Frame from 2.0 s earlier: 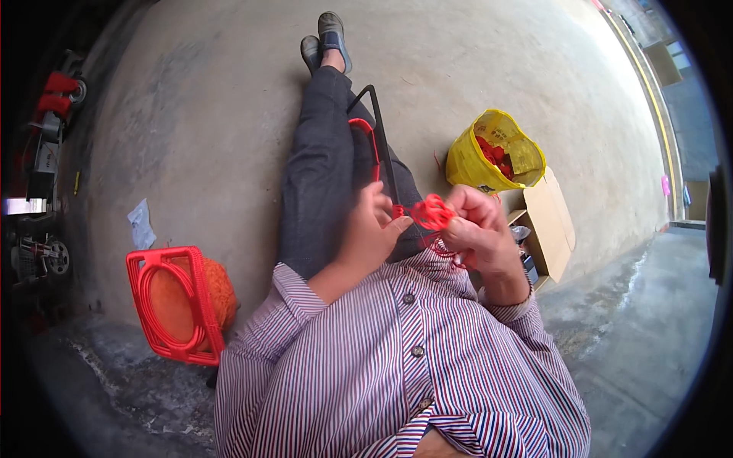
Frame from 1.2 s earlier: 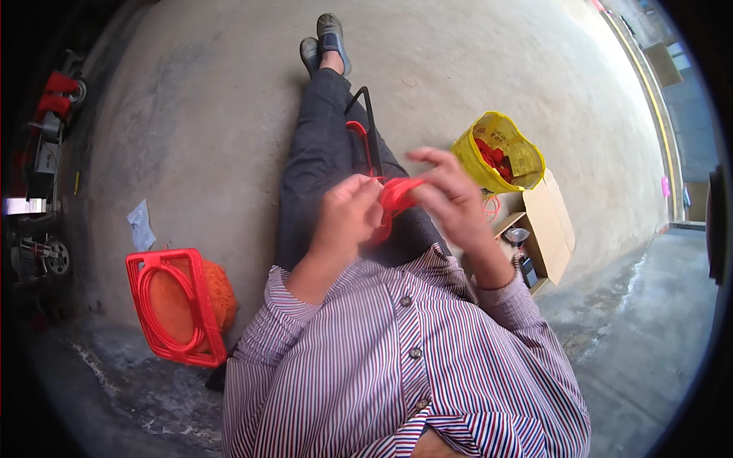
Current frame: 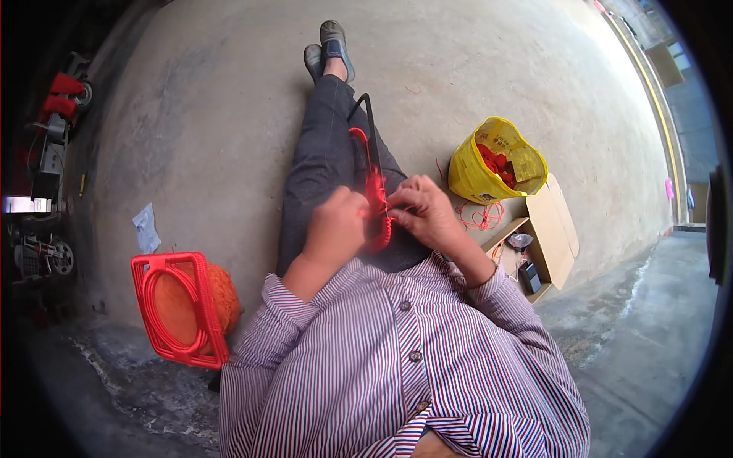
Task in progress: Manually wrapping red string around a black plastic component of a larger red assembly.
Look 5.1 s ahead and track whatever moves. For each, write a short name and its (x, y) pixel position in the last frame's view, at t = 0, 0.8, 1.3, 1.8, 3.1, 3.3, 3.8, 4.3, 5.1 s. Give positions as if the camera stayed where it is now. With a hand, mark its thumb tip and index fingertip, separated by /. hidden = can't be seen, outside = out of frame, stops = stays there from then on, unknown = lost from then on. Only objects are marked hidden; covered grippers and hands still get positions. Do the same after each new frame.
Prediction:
bundle of red string: (373, 199) (414, 193) (435, 193) (450, 203) (598, 212) (509, 181) (362, 181) (496, 174) (396, 194)
left hand: (359, 209)/(363, 205) (372, 207)/(361, 183) (385, 217)/(381, 185) (391, 209)/(383, 173) (382, 204)/(385, 207) (394, 204)/(390, 197) (366, 211)/(370, 205) (376, 205)/(375, 183) (371, 197)/(373, 213)
right hand: (396, 213)/(395, 200) (425, 202)/(422, 190) (437, 199)/(434, 192) (443, 224)/(445, 211) (583, 213)/(572, 224) (497, 190)/(494, 199) (391, 220)/(389, 204) (499, 199)/(464, 192) (393, 214)/(392, 206)

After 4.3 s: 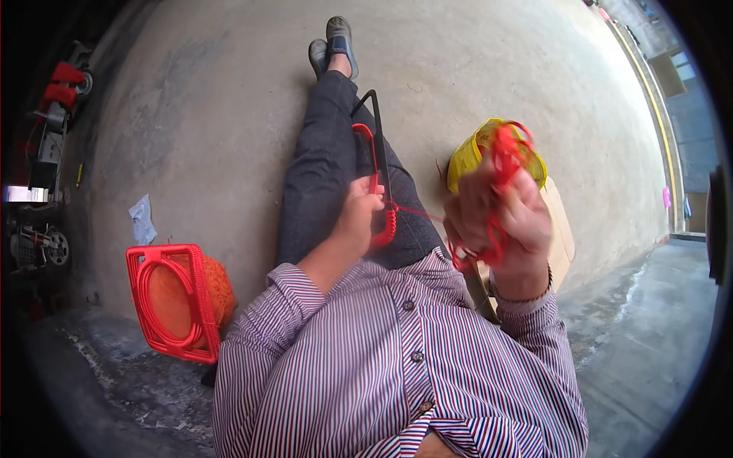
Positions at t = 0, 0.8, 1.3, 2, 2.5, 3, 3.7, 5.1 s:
bundle of red string: (504, 172) (396, 191) (551, 138) (616, 167) (366, 169) (536, 161) (402, 233) (625, 284)
left hand: (377, 202)/(376, 180) (371, 193)/(373, 209) (375, 181)/(376, 195) (383, 192)/(379, 193) (356, 191)/(356, 184) (381, 200)/(380, 176) (384, 204)/(381, 180) (376, 196)/(381, 200)
right hand: (506, 196)/(471, 188) (393, 211)/(393, 203) (557, 152)/(543, 144) (616, 174)/(605, 168) (399, 198)/(402, 182) (540, 163)/(527, 149) (424, 226)/(422, 227) (629, 241)/(618, 244)

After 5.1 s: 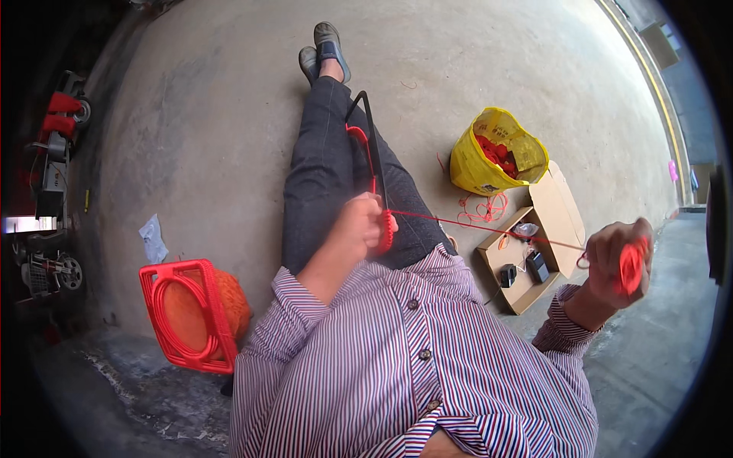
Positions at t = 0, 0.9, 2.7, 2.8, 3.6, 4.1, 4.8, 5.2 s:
bundle of red string: (630, 266) (366, 209) (528, 157) (540, 166) (334, 180) (424, 160) (520, 238) (401, 194)
left hand: (374, 198)/(380, 202) (370, 218)/(367, 198) (367, 185)/(370, 194) (370, 189)/(373, 193) (332, 187)/(337, 178) (366, 199)/(363, 181) (394, 202)/(395, 190) (382, 196)/(385, 204)
right hand: (631, 221)/(620, 224) (388, 217)/(388, 203) (521, 161)/(511, 183) (529, 175)/(517, 195) (422, 178)/(411, 173) (418, 180)/(410, 168) (511, 253)/(489, 239) (396, 206)/(398, 201)

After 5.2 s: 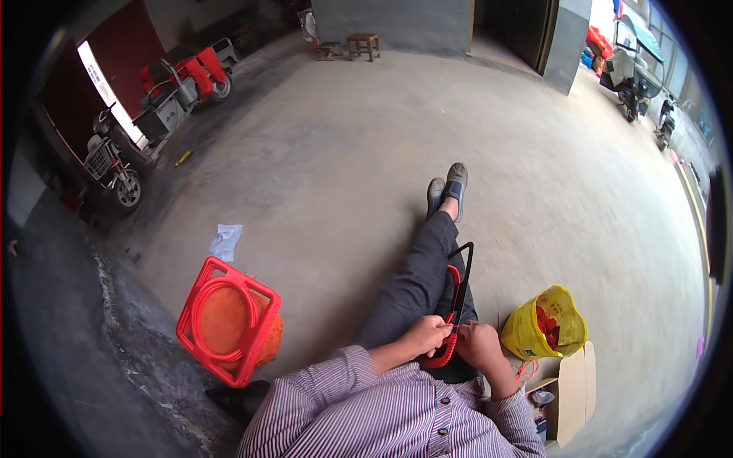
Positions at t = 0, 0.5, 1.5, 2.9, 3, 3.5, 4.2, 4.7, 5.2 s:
bundle of red string: (465, 332) (486, 321) (526, 347) (512, 324) (575, 328) (493, 324) (462, 342) (472, 332) (508, 316)
left hand: (450, 327)/(449, 334) (462, 313)/(459, 321) (461, 319)/(458, 307) (447, 325)/(450, 311) (451, 329)/(458, 315) (451, 340)/(459, 321) (443, 318)/(441, 325) (462, 319)/(461, 330) (455, 323)/(452, 323)
right hand: (458, 339)/(461, 336) (493, 320)/(487, 319) (515, 352)/(516, 362) (520, 331)/(516, 328) (575, 327)/(568, 324) (492, 335)/(486, 343) (468, 345)/(471, 340) (480, 336)/(481, 322) (501, 325)/(490, 321)

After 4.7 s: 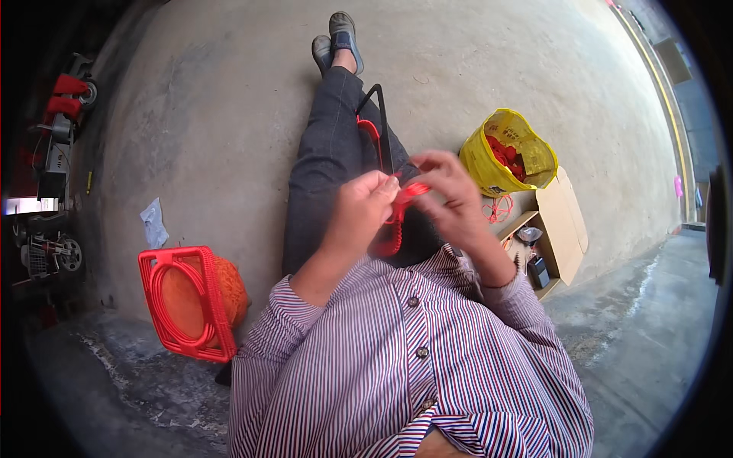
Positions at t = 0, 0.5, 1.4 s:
bundle of red string: (410, 192) (452, 158) (373, 169)
left hand: (392, 180)/(396, 193) (390, 185)/(387, 186) (382, 167)/(381, 162)
right hand: (423, 194)/(416, 177) (447, 171)/(432, 170) (411, 177)/(414, 161)

